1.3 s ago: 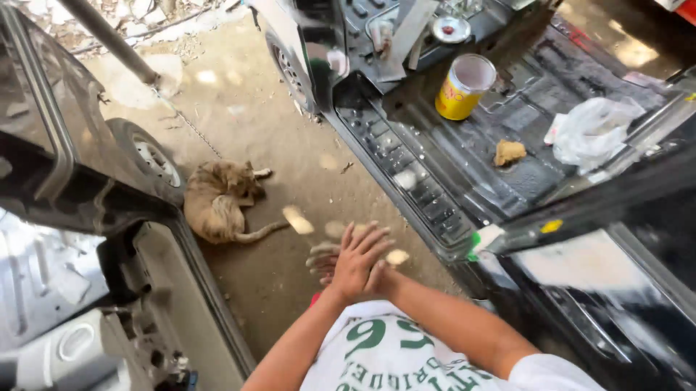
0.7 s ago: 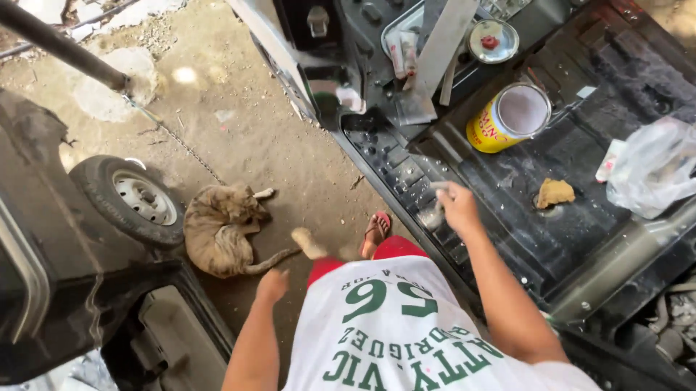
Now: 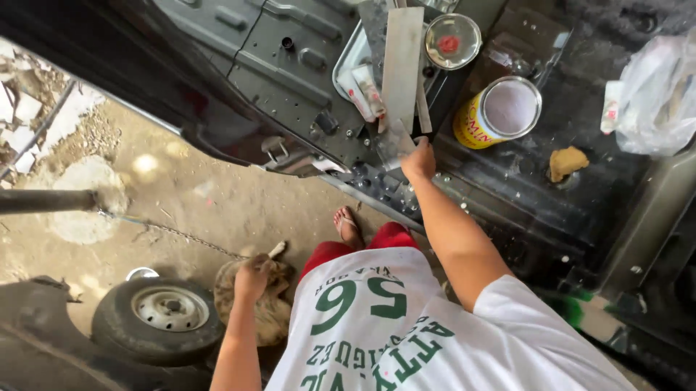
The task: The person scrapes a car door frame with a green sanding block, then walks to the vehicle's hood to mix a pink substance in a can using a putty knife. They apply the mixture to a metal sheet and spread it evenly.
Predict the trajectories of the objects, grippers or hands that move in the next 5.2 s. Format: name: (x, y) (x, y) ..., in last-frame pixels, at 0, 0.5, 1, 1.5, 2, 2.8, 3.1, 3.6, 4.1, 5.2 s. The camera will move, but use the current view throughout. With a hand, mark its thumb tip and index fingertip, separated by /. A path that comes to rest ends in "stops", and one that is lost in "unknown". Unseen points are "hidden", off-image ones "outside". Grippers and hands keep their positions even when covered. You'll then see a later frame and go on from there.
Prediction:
darker metal putty spreader: (394, 144) (374, 198) (379, 212) (386, 190) (393, 211) (424, 187) (446, 197) (450, 162) (446, 171) (492, 209)
shiny metal putty spreader: (396, 141) (384, 192) (443, 217) (415, 292) (416, 306) (452, 249) (474, 188) (456, 204) (576, 156) (483, 144)
left hand: (270, 261)/(268, 257) (386, 192)/(390, 192) (363, 193)/(403, 184) (345, 180)/(370, 125) (316, 237)/(392, 144) (399, 208)/(411, 137) (442, 200)/(442, 151) (427, 185)/(435, 132) (446, 177)/(454, 164) (457, 172)/(454, 174)
right hand: (402, 154)/(417, 143) (395, 205)/(400, 188) (442, 226)/(452, 199) (424, 263)/(395, 250) (416, 267)/(385, 261) (440, 237)/(428, 207) (456, 188)/(453, 155) (455, 174)/(426, 154) (570, 145)/(583, 104) (510, 184)/(501, 188)

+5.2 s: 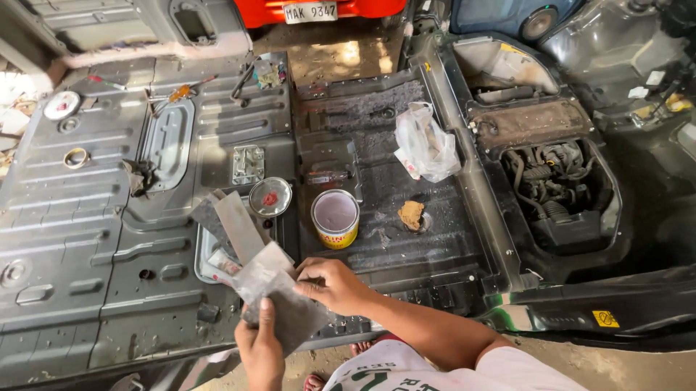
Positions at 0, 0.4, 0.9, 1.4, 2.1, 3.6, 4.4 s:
darker metal putty spreader: (291, 315) (246, 320) (295, 330) (288, 337) (280, 327) (308, 333) (254, 302)
shiny metal putty spreader: (262, 274) (214, 285) (273, 297) (266, 316) (250, 313) (274, 308) (292, 309)
left hand: (265, 302)/(274, 301) (214, 312)/(230, 312) (272, 326)/(287, 324) (273, 337)/(280, 328) (256, 335)/(272, 319) (287, 339)/(295, 341) (259, 329)/(267, 315)
right hand: (293, 289)/(299, 292) (315, 309)/(325, 321) (318, 280)/(330, 299) (322, 295)/(320, 291) (305, 324)/(307, 317) (272, 280)/(281, 281) (299, 317)/(305, 302)

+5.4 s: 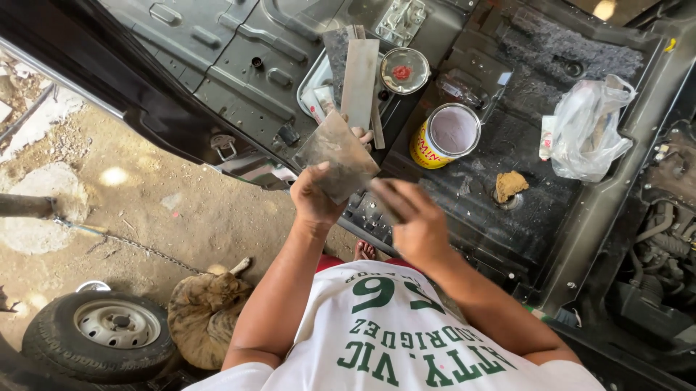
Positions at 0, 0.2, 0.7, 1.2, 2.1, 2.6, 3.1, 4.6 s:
darker metal putty spreader: (338, 157) (351, 158) (352, 151) (380, 196) (391, 208) (357, 176) (356, 138) (355, 157)
shiny metal putty spreader: (386, 203) (368, 208) (359, 187) (438, 155) (395, 164) (348, 136) (392, 166) (449, 124)
left hand: (323, 167)/(335, 162) (342, 171)/(364, 125) (339, 172)/(348, 116) (370, 209)/(382, 190) (387, 179)/(390, 189) (344, 158)/(351, 165) (352, 161)/(363, 149) (346, 153)/(341, 147)
right hand: (393, 208)/(374, 187) (375, 205)/(360, 184) (367, 201)/(355, 171) (453, 136)/(429, 144) (404, 174)/(407, 185) (392, 218)/(399, 238) (380, 193)/(387, 184) (455, 128)/(457, 130)

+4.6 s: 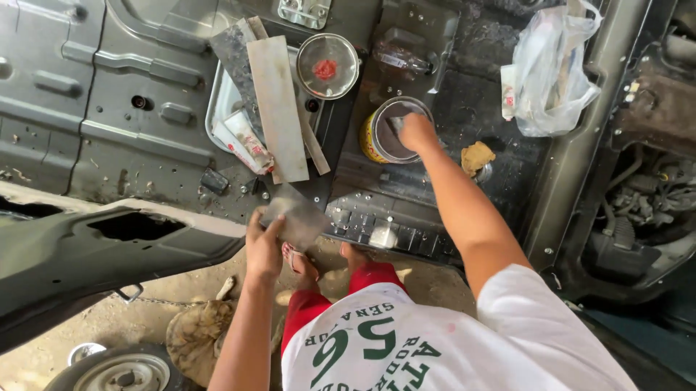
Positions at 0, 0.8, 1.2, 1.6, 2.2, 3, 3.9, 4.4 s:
darker metal putty spreader: (295, 217) (420, 167) (396, 173) (333, 168) (330, 144) (423, 135) (395, 198) (417, 227)
shiny metal putty spreader: (396, 125) (464, 180) (437, 161) (394, 122) (435, 139) (484, 155) (491, 186) (441, 184)
left hand: (283, 217)/(276, 209) (390, 141)/(406, 121) (367, 160)/(375, 133) (292, 168)/(296, 147) (323, 143)/(328, 119) (400, 111)/(409, 100) (345, 199)/(367, 149) (388, 261)/(379, 196)
right hand: (403, 131)/(406, 129) (487, 199)/(479, 182) (446, 170)/(432, 162) (403, 131)/(404, 127) (449, 142)/(449, 128) (508, 160)/(496, 149) (481, 211)/(501, 175) (429, 204)/(426, 176)

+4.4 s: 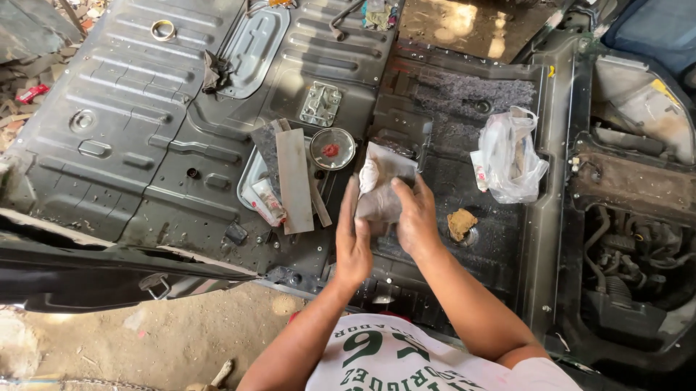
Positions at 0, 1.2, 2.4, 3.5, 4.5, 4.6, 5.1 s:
darker metal putty spreader: (377, 195) (390, 238) (262, 359) outside outside stops
shiny metal putty spreader: (391, 168) (372, 239) (241, 317) (41, 370) (42, 376) stops
white hardener tube with red tip: (260, 207) (260, 207) (251, 198) (180, 368) outside stops
left hand: (358, 217)/(353, 179) (364, 207)/(370, 213) (235, 347)/(257, 346) outside outside outside outside
right hand: (384, 180)/(382, 165) (384, 233)/(381, 211) (258, 215)/(249, 205) (186, 380)/(189, 351) outside outside outside

